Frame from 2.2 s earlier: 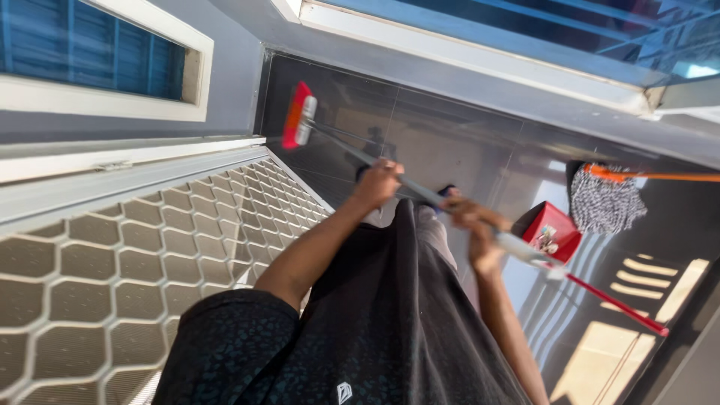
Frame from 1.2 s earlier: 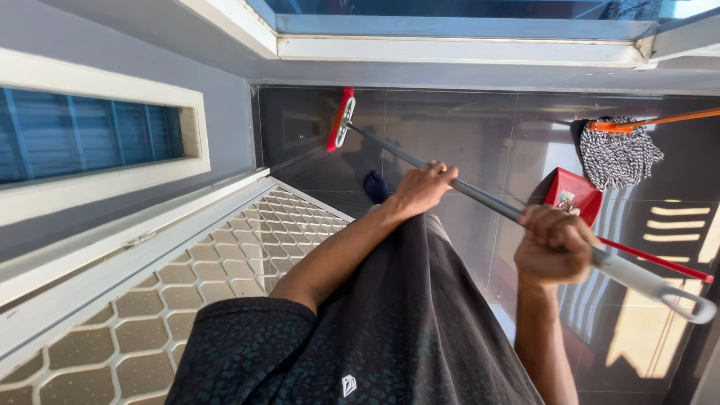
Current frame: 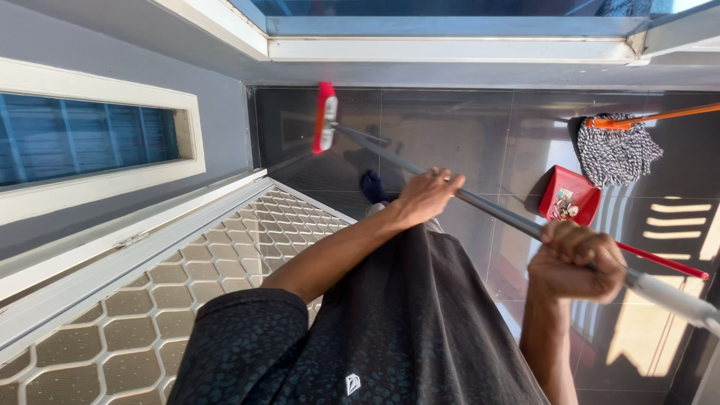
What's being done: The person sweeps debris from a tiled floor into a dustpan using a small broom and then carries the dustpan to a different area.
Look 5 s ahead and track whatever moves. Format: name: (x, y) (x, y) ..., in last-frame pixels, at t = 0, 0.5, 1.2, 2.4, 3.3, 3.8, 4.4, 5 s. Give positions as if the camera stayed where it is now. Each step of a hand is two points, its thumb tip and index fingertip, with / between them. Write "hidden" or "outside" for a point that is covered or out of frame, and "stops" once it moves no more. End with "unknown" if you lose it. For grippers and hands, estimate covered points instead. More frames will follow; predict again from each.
red broom with grey handle: (403, 163) (428, 170) (372, 170) (365, 153) (455, 151) (340, 143) (387, 155) (488, 164)
left hand: (448, 193)/(456, 182) (477, 208)/(479, 205) (416, 195)/(419, 187) (409, 174)/(413, 164) (501, 177)/(498, 169) (381, 154)/(384, 147) (428, 185)/(433, 179) (509, 201)/(513, 195)
right hand: (600, 254)/(579, 263) (635, 295)/(608, 300) (556, 220)/(541, 233) (501, 201)/(491, 208) (632, 237)/(623, 249) (475, 172)/(469, 186) (563, 218)/(543, 229) (691, 282)/(659, 303)

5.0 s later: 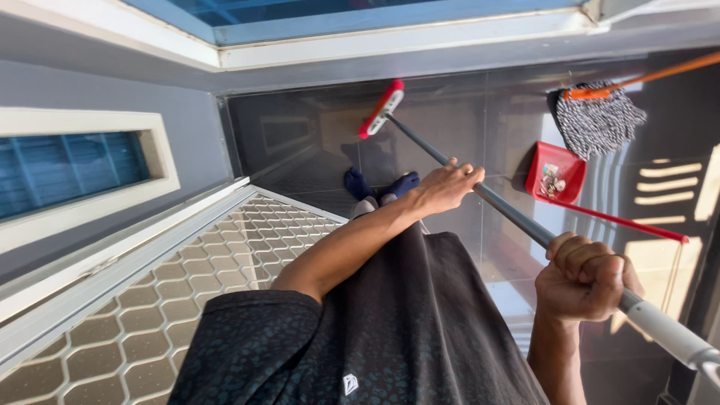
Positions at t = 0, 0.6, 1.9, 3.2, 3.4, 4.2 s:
red broom with grey handle: (434, 154) (441, 162) (538, 223) (560, 179) (549, 174) (579, 177)
left hand: (469, 188)/(472, 181) (470, 191)/(469, 186) (575, 233)/(568, 217) (573, 180)/(572, 173) (552, 179)/(557, 174) (551, 202)/(561, 199)
right hand: (618, 260)/(592, 283) (599, 258)/(595, 276) outside outside outside outside

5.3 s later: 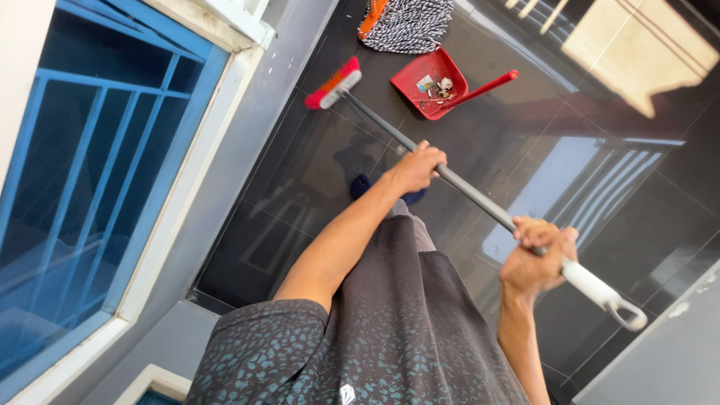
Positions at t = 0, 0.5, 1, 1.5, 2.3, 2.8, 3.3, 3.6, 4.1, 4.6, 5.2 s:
red broom with grey handle: (402, 138) (375, 181) (401, 162) (414, 216) (456, 228) (483, 169) (478, 165) (492, 158) (429, 112) (368, 90) (308, 113)
left hand: (435, 176)/(441, 167) (417, 204)/(418, 194) (430, 175)/(431, 165) (456, 207)/(456, 196) (490, 207)/(490, 201) (467, 161)/(458, 157) (468, 169)/(458, 165) (480, 160)/(468, 160) (440, 87)/(435, 77) (379, 91)/(372, 87) (335, 105)/(334, 103)
right hand: (568, 232)/(542, 246) (564, 222)/(557, 238) (530, 203)/(534, 218) (642, 179)/(636, 194) (696, 301)/(698, 304) (544, 157)/(576, 149) (511, 81)/(537, 83) (539, 121)/(554, 112) (625, 88)/(610, 63) (504, 67)/(525, 55) (524, 85)/(528, 85)

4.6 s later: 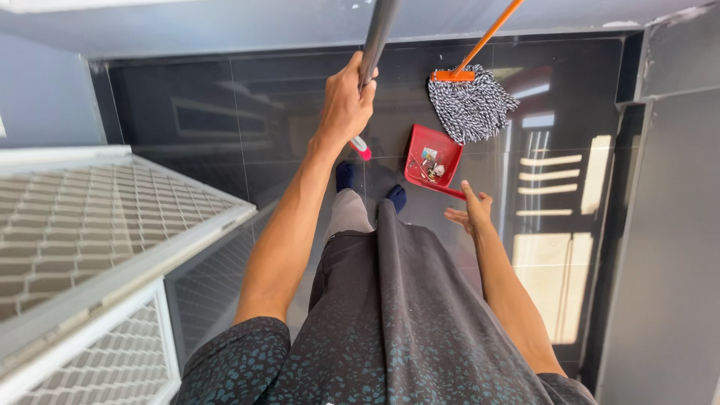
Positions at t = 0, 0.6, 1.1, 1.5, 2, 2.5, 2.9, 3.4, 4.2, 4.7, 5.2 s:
red broom with grey handle: (368, 70) (322, 38) (374, 81) (379, 115) (378, 173) (400, 153) (421, 155) (444, 222) (452, 268) (443, 272) (424, 268)
red long-handled dustpan: (433, 159) (434, 158) (410, 198) (399, 228) stops
left hand: (374, 80)/(373, 71) (345, 59)/(345, 56) (382, 90)/(381, 86) (384, 124)/(381, 120) (377, 165)/(378, 166) (384, 180)/(388, 180) (399, 179)/(401, 181) (407, 249)/(416, 252) (404, 280)/(413, 289) (389, 265)/(392, 274) (375, 264)/(382, 276)
right hand: (464, 185)/(482, 195) (462, 210)/(465, 214) (426, 273)/(427, 274) (408, 297)/(411, 299) (428, 295)/(435, 316) (428, 286)/(413, 292) (423, 280)/(413, 283) (431, 395)/(415, 387) outside outside/(370, 394) outside/(354, 400)

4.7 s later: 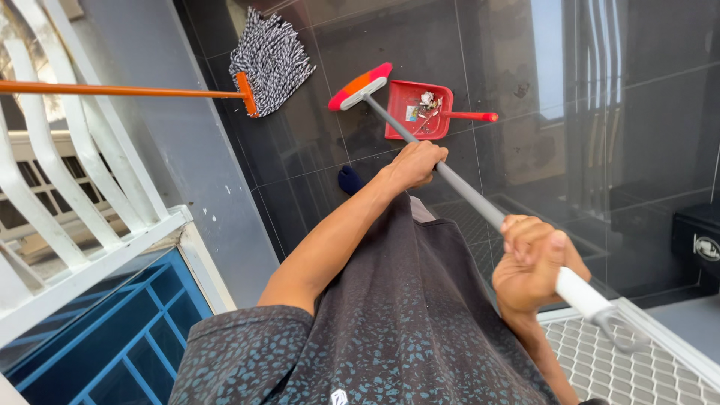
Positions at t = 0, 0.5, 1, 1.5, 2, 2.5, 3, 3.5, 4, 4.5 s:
red broom with grey handle: (405, 134) (400, 163) (423, 182) (463, 169) (461, 124) (382, 144) (390, 127) (407, 131) (416, 173) (480, 236)
red long-handled dustpan: (419, 110) (419, 110) (419, 110) (419, 110) (428, 108) (427, 107) (439, 129) (445, 199) (438, 198) (469, 235)
left hand: (424, 170)/(433, 165) (422, 190)/(434, 183) (446, 211)/(457, 206) (475, 199)/(484, 194) (441, 127)/(450, 117) (405, 119)/(394, 129) (399, 121)/(394, 122) (410, 127)/(414, 115) (433, 165)/(428, 157) (459, 247)/(452, 239)
right hand: (563, 237)/(528, 261) (545, 267)/(534, 279) (588, 355)/(580, 371) (638, 329)/(617, 330) (495, 129)/(498, 129) (479, 123)/(485, 110) (507, 190)/(511, 186) (467, 251)/(472, 249) (449, 254)/(457, 255) (522, 386)/(521, 370)

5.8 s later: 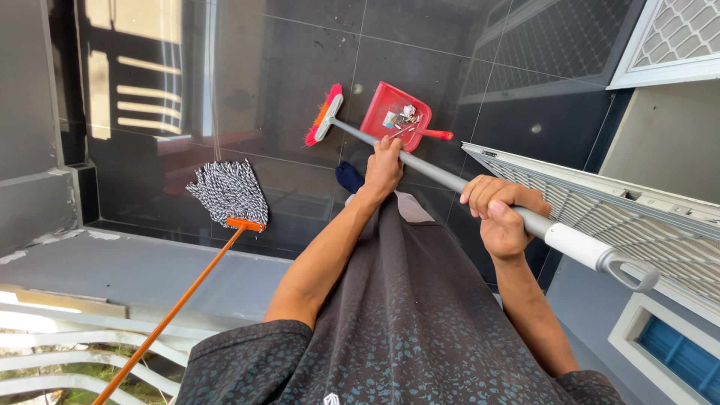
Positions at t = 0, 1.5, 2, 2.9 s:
red broom with grey handle: (369, 139) (396, 136) (435, 120) (453, 43)
red long-handled dustpan: (396, 117) (417, 103) (425, 93) (467, 7)
left hand: (401, 157)/(402, 144) (408, 122)/(399, 126) (440, 109)/(438, 110) (455, 28)/(447, 35)
right hand: (497, 204)/(494, 217) (438, 138)/(442, 132) (444, 133)/(449, 130) (505, 55)/(508, 56)

